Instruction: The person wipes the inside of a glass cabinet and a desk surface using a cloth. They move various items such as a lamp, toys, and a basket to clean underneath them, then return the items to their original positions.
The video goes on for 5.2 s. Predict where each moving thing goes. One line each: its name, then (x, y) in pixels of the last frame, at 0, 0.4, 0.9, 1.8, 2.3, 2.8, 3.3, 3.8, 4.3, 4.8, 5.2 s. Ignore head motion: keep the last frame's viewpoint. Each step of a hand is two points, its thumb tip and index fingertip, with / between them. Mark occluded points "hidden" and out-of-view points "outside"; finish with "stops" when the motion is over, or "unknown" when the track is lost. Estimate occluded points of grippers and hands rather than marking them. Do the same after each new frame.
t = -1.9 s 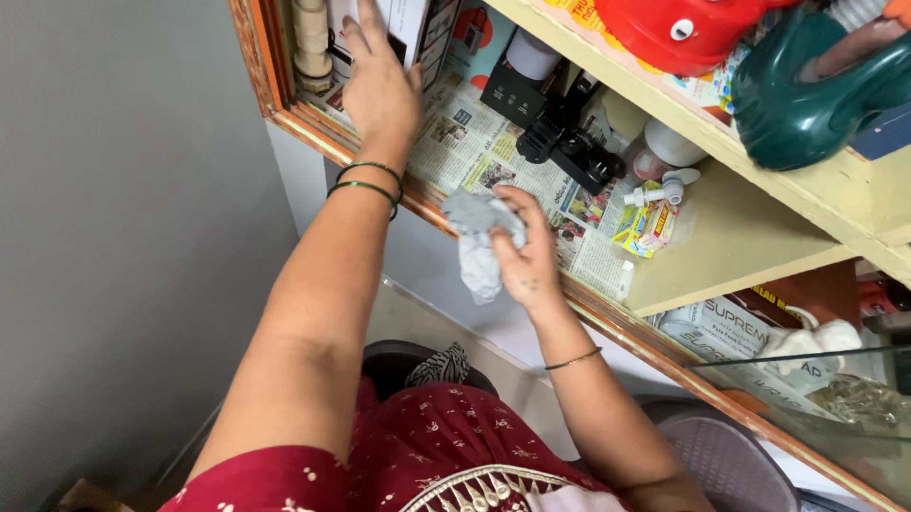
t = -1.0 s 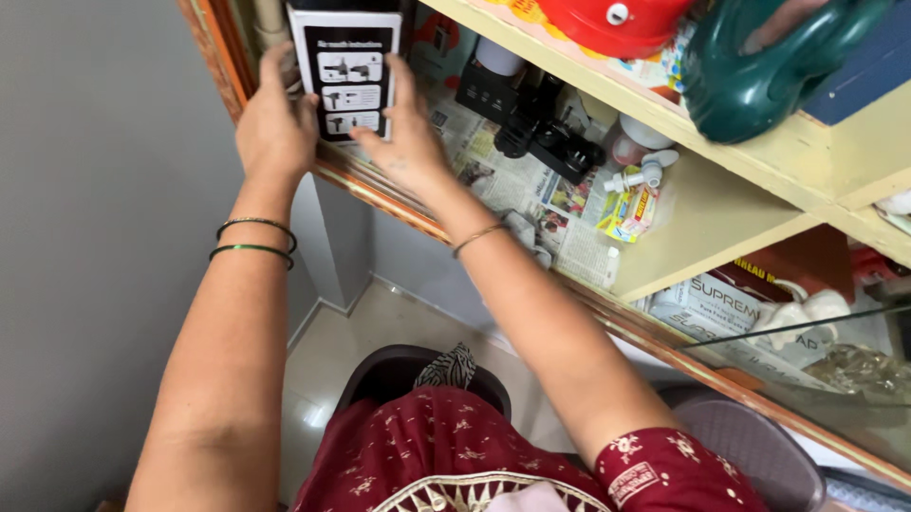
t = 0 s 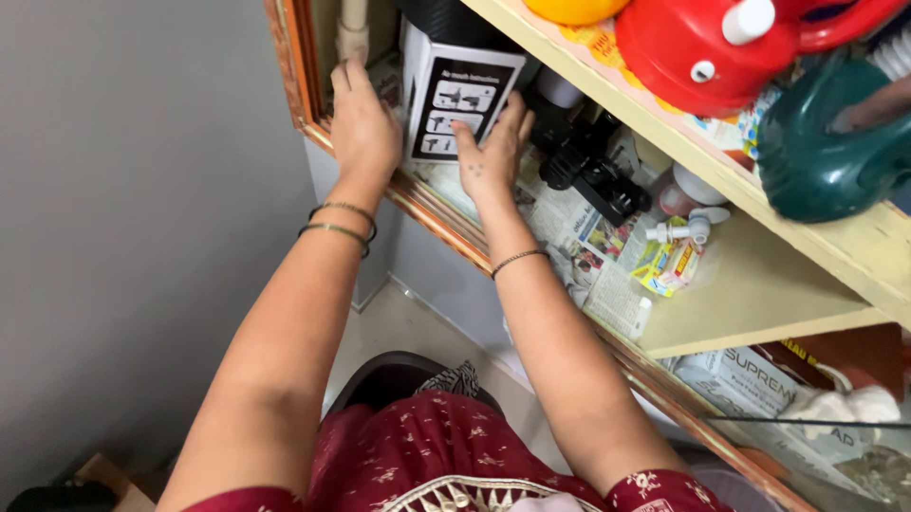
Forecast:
black and white carton: (458, 100) (454, 99) (453, 97) (387, 57) (369, 57) stops
cream plastic pipe fitting: (352, 31) (375, 28) (375, 41) (300, 131) (330, 134) (323, 171) (515, 130) (540, 157) stops
black tape roll: (453, 20) (453, 20) (453, 20) (453, 20) outside (429, 58) (584, 167) (597, 211) (426, 288) (444, 303) (410, 302)
left hand: (383, 108)/(360, 50) (390, 76)/(353, 39) (383, 94)/(362, 71) (331, 195)/(323, 182) (358, 196)/(345, 179) (362, 215)/(339, 173) (501, 177)/(496, 146) (509, 245)/(511, 202) (442, 307)/(447, 299) (403, 342)/(477, 314) (337, 308)/(442, 292)
right hand: (457, 128)/(511, 89) (459, 127)/(498, 102) (454, 126)/(498, 100) (383, 86)/(443, 46) outside (434, 87)/(474, 87) (595, 185)/(596, 183) (606, 253)/(629, 224) (501, 270)/(505, 216) (492, 270)/(465, 249) (501, 296)/(466, 257)

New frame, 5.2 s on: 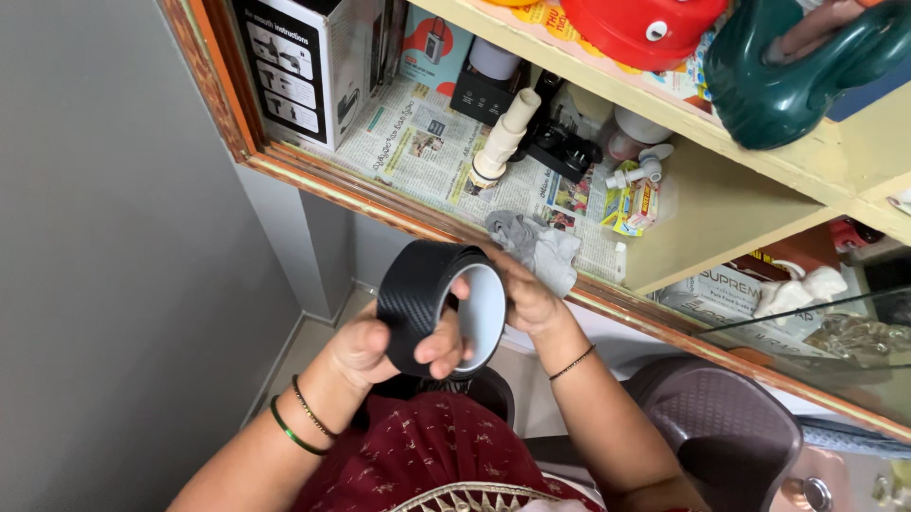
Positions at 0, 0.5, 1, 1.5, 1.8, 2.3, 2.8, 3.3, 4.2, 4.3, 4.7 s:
grey cleaning cloth: (541, 247) (541, 247) (541, 247) (541, 247) (541, 247) (541, 247) (541, 247) (541, 247) (541, 247) (541, 247) (530, 232)
cream plastic pipe fitting: (504, 138) (504, 138) (504, 138) (504, 138) (504, 138) (504, 138) (504, 138) (504, 134) (415, 57) (432, 62) (432, 62)
black tape roll: (441, 310) (360, 268) (381, 228) (374, 217) (401, 199) (413, 107) (413, 77) (424, 81) (434, 74) (435, 82) (428, 83)
left hand: (375, 337)/(463, 290) (295, 286)/(371, 216) (420, 225)/(412, 188) (441, 214)/(429, 185) (387, 162)/(429, 162) (371, 86)/(383, 106) (418, 101)/(384, 80) (447, 122)/(384, 65) (419, 93)/(386, 46) (417, 109)/(386, 48) (436, 117)/(382, 36)
right hand: (507, 277)/(459, 248) (465, 303)/(465, 299) (468, 267)/(444, 253) (441, 223)/(466, 199) (434, 211)/(439, 183) (420, 134)/(435, 122) (425, 127)/(424, 94) (480, 136)/(504, 116) (430, 89)/(454, 75) (459, 146)/(479, 107) (521, 281)/(517, 232)

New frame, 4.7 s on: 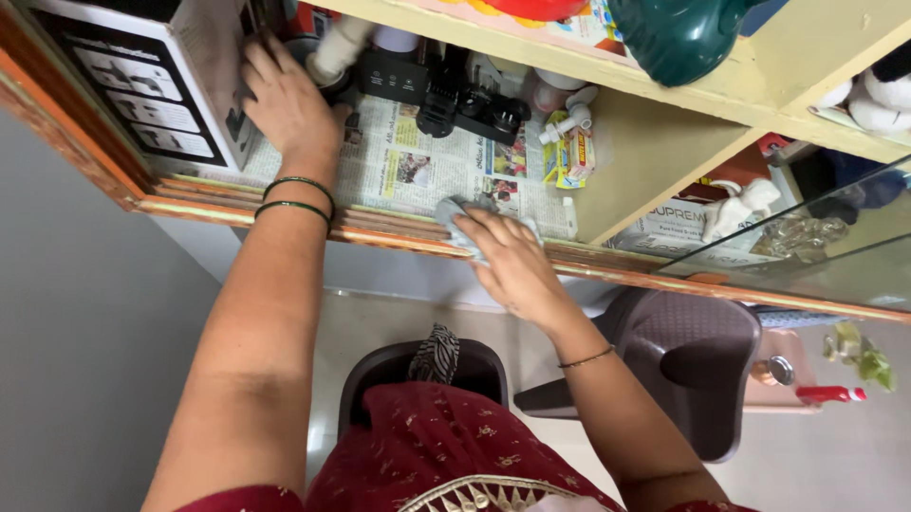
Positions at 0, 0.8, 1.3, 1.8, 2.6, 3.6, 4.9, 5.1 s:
grey cleaning cloth: (470, 223) (417, 219) (474, 223) (495, 211) (464, 199) (667, 308) (773, 212) (731, 203)
cream plastic pipe fitting: (339, 48) (301, 17) (312, 56) stops
sliding glass door: (811, 249) (811, 249) (811, 249) (811, 249) (811, 249) outside outside outside
left hand: (347, 108)/(259, 29) (311, 38)/(269, 10) (383, 85)/(345, 46) (424, 114)/(417, 76) (461, 144)/(413, 90) (716, 259)/(736, 211) (726, 221)/(723, 216) (680, 217)/(678, 212)
right hand: (477, 265)/(461, 216) (418, 259)/(408, 235) (492, 254)/(485, 242) (504, 162)/(495, 143) (481, 203)/(476, 173) (717, 309)/(736, 290) (800, 229)/(833, 193) (753, 228)/(772, 195)

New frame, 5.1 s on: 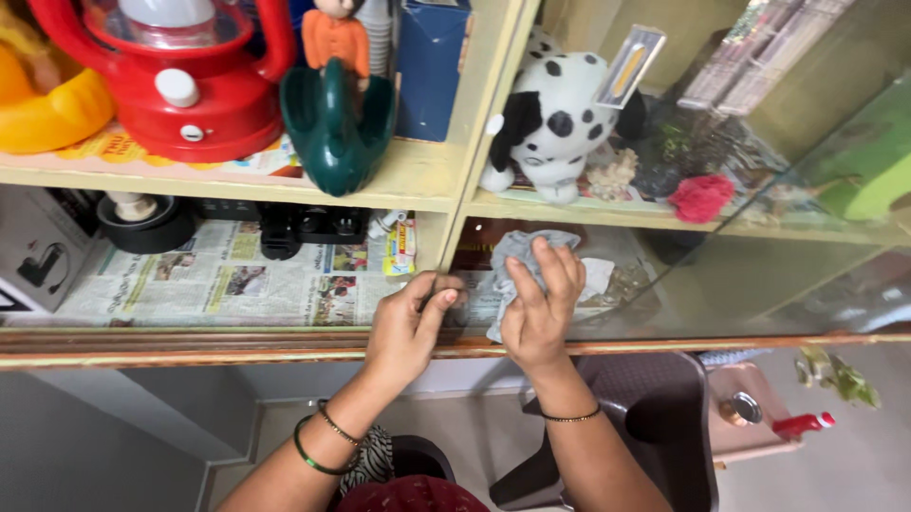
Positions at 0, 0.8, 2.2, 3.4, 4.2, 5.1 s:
grey cleaning cloth: (524, 267) (351, 268) (211, 256) (289, 275) (145, 267) outside
sliding glass door: (633, 171) (444, 93) (156, 116) (117, 161) (100, 180) (100, 180)
left hand: (451, 291)/(458, 286) (253, 283)/(255, 276) (50, 253)/outside outside outside outside
right hand: (521, 290)/(512, 261) (350, 307)/(307, 287) (190, 300)/(149, 287) (263, 308)/(230, 290) (99, 297)/(50, 273) outside

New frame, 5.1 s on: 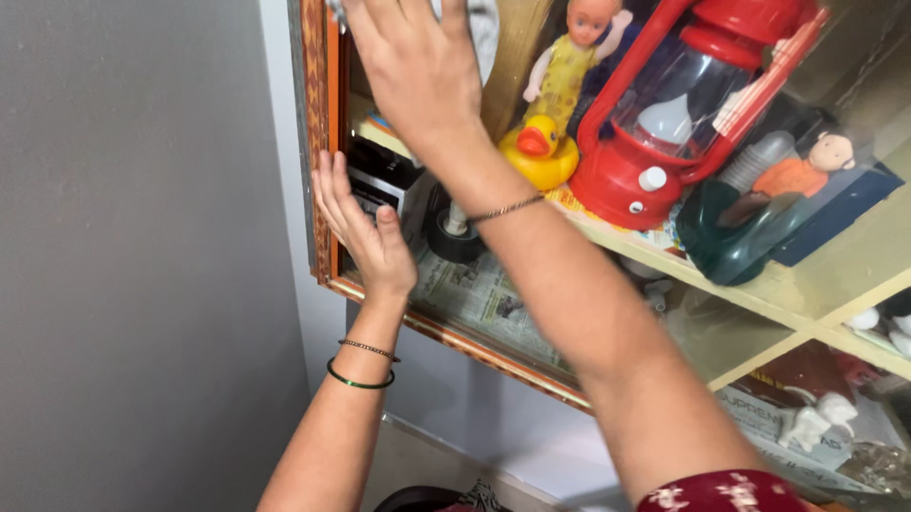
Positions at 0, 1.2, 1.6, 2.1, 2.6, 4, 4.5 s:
grey cleaning cloth: (477, 31) (602, 325) (666, 349) (628, 352) (554, 305) (874, 359) (762, 415)
sliding glass door: (569, 199) (569, 199) (569, 199) (569, 199) (569, 199) outside outside
left hand: (385, 210)/(334, 157) (491, 258)/(444, 209) (381, 207)/(332, 183) (413, 216)/(342, 191) (441, 216)/(352, 189) (844, 500)/(823, 425) (790, 369)/(801, 359)
right hand: (379, 48)/outside (570, 341)/(555, 314) (653, 357)/(689, 324) (605, 370)/(594, 339) (537, 325)/(521, 294) (837, 385)/(835, 349) (723, 392)/(759, 367)

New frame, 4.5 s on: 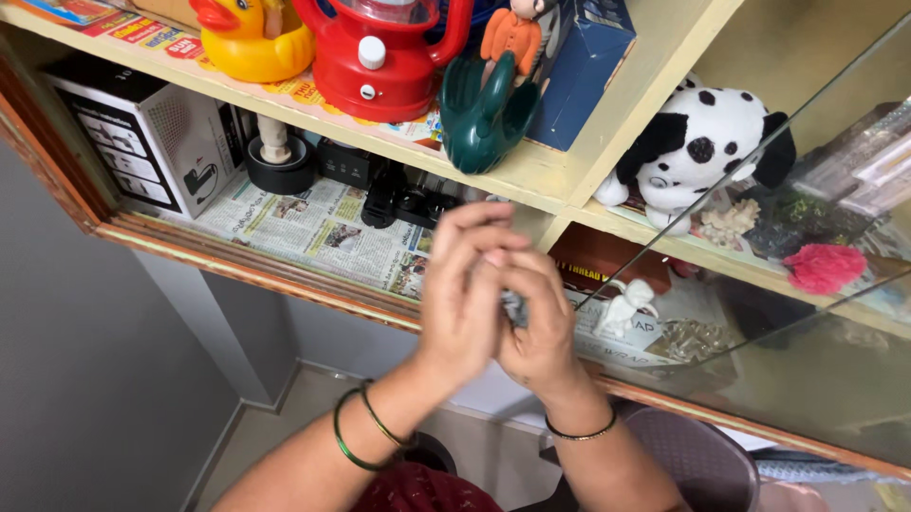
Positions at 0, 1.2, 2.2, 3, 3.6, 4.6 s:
grey cleaning cloth: (512, 306) hidden (299, 235) (246, 364) (149, 327) (216, 295)
green swan holder with figurine: (485, 111) (290, 208) (282, 182) (304, 201) (316, 211) (352, 230)
blue DermaSuction box: (584, 71) (584, 71) (540, 37) (358, 276) (248, 282) (272, 226)
stack of white plastic cups: (482, 32) (482, 32) (482, 32) (482, 32) (482, 32) (475, 71)
left hand: (500, 252)/(520, 241) (289, 220)/(264, 205) (331, 215)/(318, 200) (277, 288)/(288, 221) (173, 215)/(195, 216) (264, 193)/(224, 166)
right hand: (485, 290)/(502, 258) (342, 243)/(344, 222) (519, 59)/outside (424, 355)/(471, 307) (312, 250)/(335, 216) (460, 96)/outside

